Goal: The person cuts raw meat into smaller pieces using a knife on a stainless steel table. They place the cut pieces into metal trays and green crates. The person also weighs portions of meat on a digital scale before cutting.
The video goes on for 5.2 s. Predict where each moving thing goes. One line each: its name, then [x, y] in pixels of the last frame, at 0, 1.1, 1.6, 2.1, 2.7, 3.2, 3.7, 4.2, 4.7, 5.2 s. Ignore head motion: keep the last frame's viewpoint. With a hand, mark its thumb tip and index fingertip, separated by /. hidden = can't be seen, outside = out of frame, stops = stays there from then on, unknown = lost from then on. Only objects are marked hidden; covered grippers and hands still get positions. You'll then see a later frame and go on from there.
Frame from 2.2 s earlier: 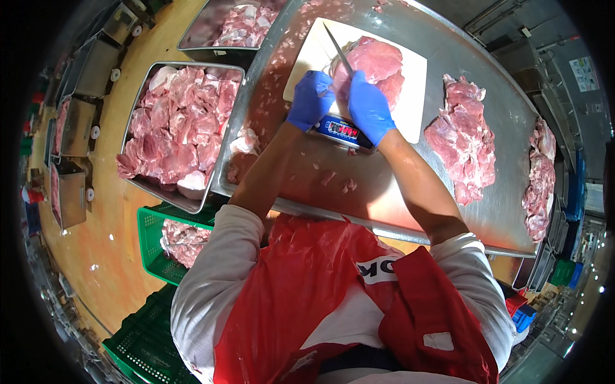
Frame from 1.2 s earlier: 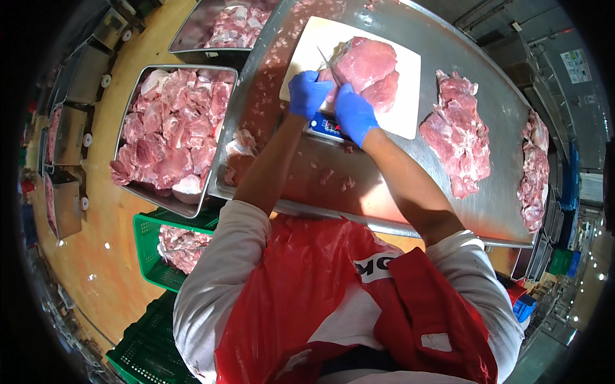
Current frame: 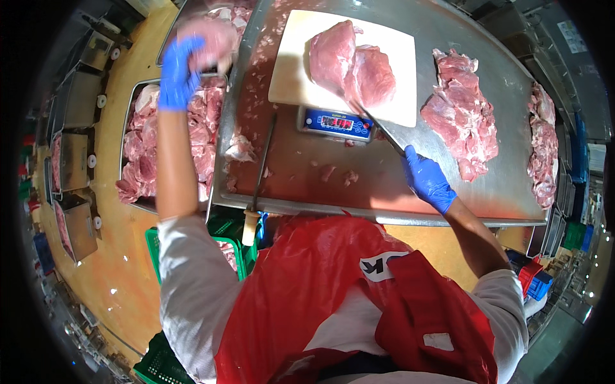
black-handled butcher knife: [396, 145] [425, 98] [444, 107] [432, 98] [354, 130] [148, 165] [390, 139] [480, 159] [486, 139] [496, 156]
rounded pink chunk of raw meat: [352, 65] [365, 72] [358, 71] [358, 71] [327, 150] [133, 193] [139, 168] hidden hidden hidden
left hand: [196, 42]/[200, 33] [360, 65]/[354, 41] [331, 3]/outside [321, 23]/[309, 19] [302, 146]/[301, 125] [114, 201]/[109, 198] [207, 167]/[206, 160] [432, 153]/[437, 124] [428, 120]/[428, 93] [444, 163]/[443, 144]
right hand: [404, 162]/[408, 155] [418, 106]/[417, 113] [438, 111]/[435, 115] [429, 95]/[423, 94] [351, 138]/[341, 125] [153, 169]/[147, 167] [396, 154]/[386, 156] [478, 159]/[473, 156] [485, 139]/[480, 140] [494, 153]/[491, 152]

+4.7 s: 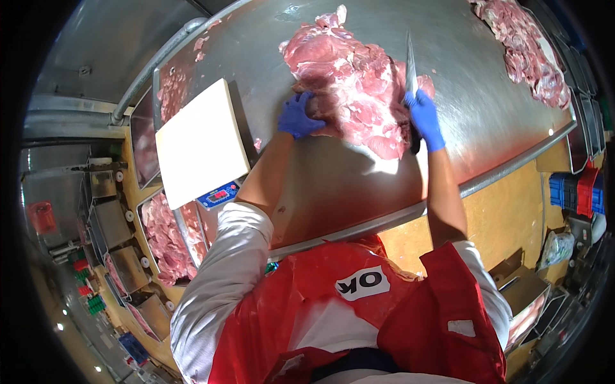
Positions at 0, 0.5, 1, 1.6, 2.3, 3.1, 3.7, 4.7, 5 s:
black-handled butcher knife: [412, 91] [447, 100] [429, 130] [433, 128] [353, 135] [387, 193] [375, 185] [356, 122] [363, 140]
large ragged slab of raw meat: [354, 86] [357, 89] [367, 100] [386, 94] [383, 97] [362, 112] [376, 110] [359, 135] [359, 135]
long fatty flap of raw meat: hidden hidden hidden hidden [324, 133] [318, 151] [329, 150] [334, 150] [333, 156]
left hand: [324, 122]/[309, 94] [361, 161]/[356, 136] [335, 111]/[331, 100] [391, 142]/[390, 125] [331, 129]/[326, 126] [320, 135]/[316, 120] [325, 145]/[320, 132] [340, 115]/[338, 115] [330, 116]/[336, 112]
right hand: [407, 94]/[406, 97] [442, 98]/[439, 100] [425, 129]/[419, 127] [430, 128]/[426, 130] [349, 137]/[350, 136] [390, 216]/[392, 204] [375, 202]/[378, 190] [352, 130]/[360, 124] [360, 149]/[366, 140]

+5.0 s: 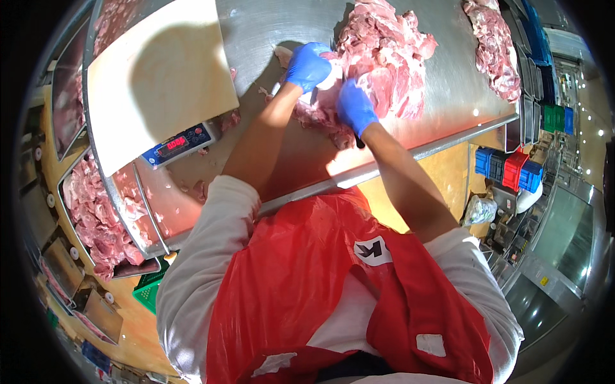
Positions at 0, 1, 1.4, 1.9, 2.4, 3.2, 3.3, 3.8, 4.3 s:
black-handled butcher knife: [348, 88] [358, 161] [363, 154] [395, 168] [359, 172] [378, 125] [377, 115] [408, 64] [385, 85]
large ragged slab of raw meat: [384, 61] [384, 61] [384, 61] [384, 61] [384, 61] [384, 61] [384, 61] [338, 86] [351, 80]
long fatty flap of raw meat: [317, 101] [310, 136] [297, 181] [288, 181] [318, 250] [307, 380] [310, 383] hidden hidden
left hand: [325, 57]/[330, 55] [317, 100]/[317, 78] [246, 180]/[244, 153] [246, 176]/[234, 153] [262, 275]/[274, 266] outside outside [298, 212]/[283, 195] [335, 116]/[310, 82]
right hand: [344, 97]/[350, 89] [359, 172]/[362, 168] [368, 160]/[367, 154] [400, 175]/[397, 172] [365, 180]/[367, 176] [372, 128]/[367, 129] [374, 117]/[374, 119] [405, 70]/[403, 70] [384, 94]/[383, 89]

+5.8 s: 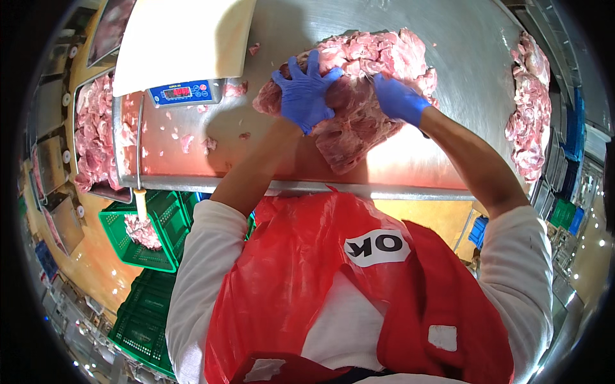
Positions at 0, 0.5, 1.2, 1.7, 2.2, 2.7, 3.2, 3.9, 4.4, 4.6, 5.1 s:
black-handled butcher knife: [386, 92] [416, 167] [361, 116] [369, 142] [364, 173] [362, 140] [395, 164] [371, 117] [367, 127] [367, 120] [213, 90]
large ragged slab of raw meat: [357, 91] [362, 103] [368, 114] [390, 82] stops
thick marbled chunk of raw meat: hidden [329, 138] [321, 151] [335, 164] [340, 162] [352, 127] [350, 106] [167, 30] [163, 23] stops
left hand: [330, 113]/[338, 74] [322, 116]/[332, 80] [324, 117]/[325, 120] [329, 131]/[317, 123] [319, 139]/[309, 123] [352, 114]/[344, 91] [262, 82]/[227, 48] [135, 23]/[139, 18] [97, 71]/[94, 65] [98, 65]/[93, 51] [135, 56]/[129, 43]
right hand: [380, 90]/[376, 85] [420, 175]/[423, 174] [366, 128]/[370, 122] [363, 140]/[366, 138] [364, 185]/[365, 177] [360, 143]/[361, 139] [396, 179]/[400, 178] [365, 124]/[366, 129] [358, 130]/[357, 134] [359, 124]/[360, 127] [213, 102]/[218, 98]

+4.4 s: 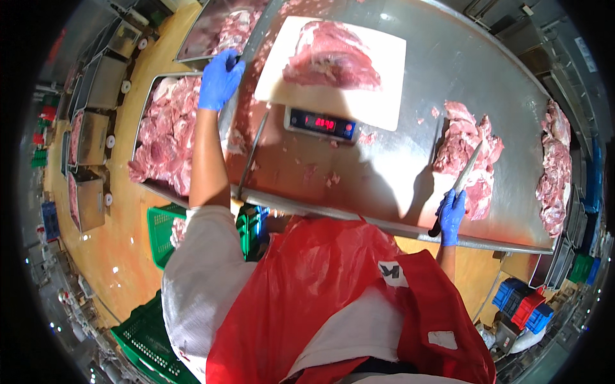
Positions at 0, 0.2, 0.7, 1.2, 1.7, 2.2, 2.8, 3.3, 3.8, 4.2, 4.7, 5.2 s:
black-handled butcher knife: [456, 189] [458, 184] [380, 137] [317, 80] [328, 94] [372, 154] [373, 88] [389, 37] [363, 58] [380, 77] [375, 62] [314, 39]
thick marbled chunk of raw meat: [332, 58] [332, 58] [332, 58] [341, 56] [338, 58] [346, 62] [339, 59] [335, 63] [332, 55] [336, 53] [341, 56] [337, 52]
pale fatty meat trimming: hidden hidden hidden [301, 70] [288, 75] [233, 42] hidden hidden hidden hidden hidden hidden
left hand: [242, 64]/[235, 56] [250, 58]/[246, 41] [285, 73]/[278, 56] [301, 73]/[298, 77] [279, 76]/[273, 79] [225, 21]/[223, 24] [333, 43]/[340, 25] [324, 110]/[292, 70] [319, 59]/[325, 22] [314, 46]/[314, 26] [328, 58]/[324, 34] [297, 47]/[291, 49]
right hand: [451, 190]/[448, 194] [453, 186]/[452, 188] [378, 146]/[381, 144] [322, 98]/[329, 92] [331, 109]/[337, 102] [377, 164]/[381, 158] [365, 84]/[357, 86] [384, 30]/[380, 34] [357, 51]/[352, 57] [377, 68]/[370, 70] [375, 52]/[369, 54] [312, 42]/[321, 40]

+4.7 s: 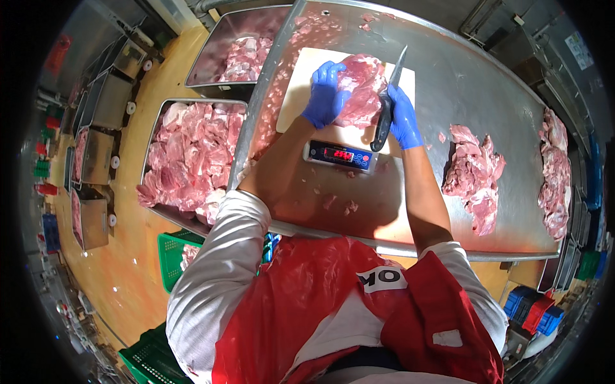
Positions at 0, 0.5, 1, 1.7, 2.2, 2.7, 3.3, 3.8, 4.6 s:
black-handled butcher knife: [390, 96] [334, 74] [335, 115] [360, 146] [332, 143] [429, 179] [396, 119] [387, 111] [368, 115]
thick marbled chunk of raw meat: [357, 90] [355, 86] [349, 83] [343, 91] [344, 90] [344, 90] [349, 92] [361, 96] [360, 89]
thin strip of raw meat: hidden [317, 77] [308, 89] [284, 107] [263, 78] hidden hidden hidden hidden
left hand: [347, 93]/[343, 69] [318, 82]/[312, 83] [311, 87]/[308, 91] [269, 113]/[271, 107] [245, 61]/[247, 61] [251, 24]/[254, 26] [332, 56]/[340, 58] [358, 100]/[364, 69] [358, 72]/[368, 60]
right hand: [390, 86]/[384, 88] [333, 77]/[340, 75] [328, 111]/[333, 104] [370, 156]/[372, 150] [341, 153]/[340, 150] [424, 173]/[421, 181] [395, 113]/[389, 110] [387, 103]/[382, 99] [372, 105]/[368, 104]

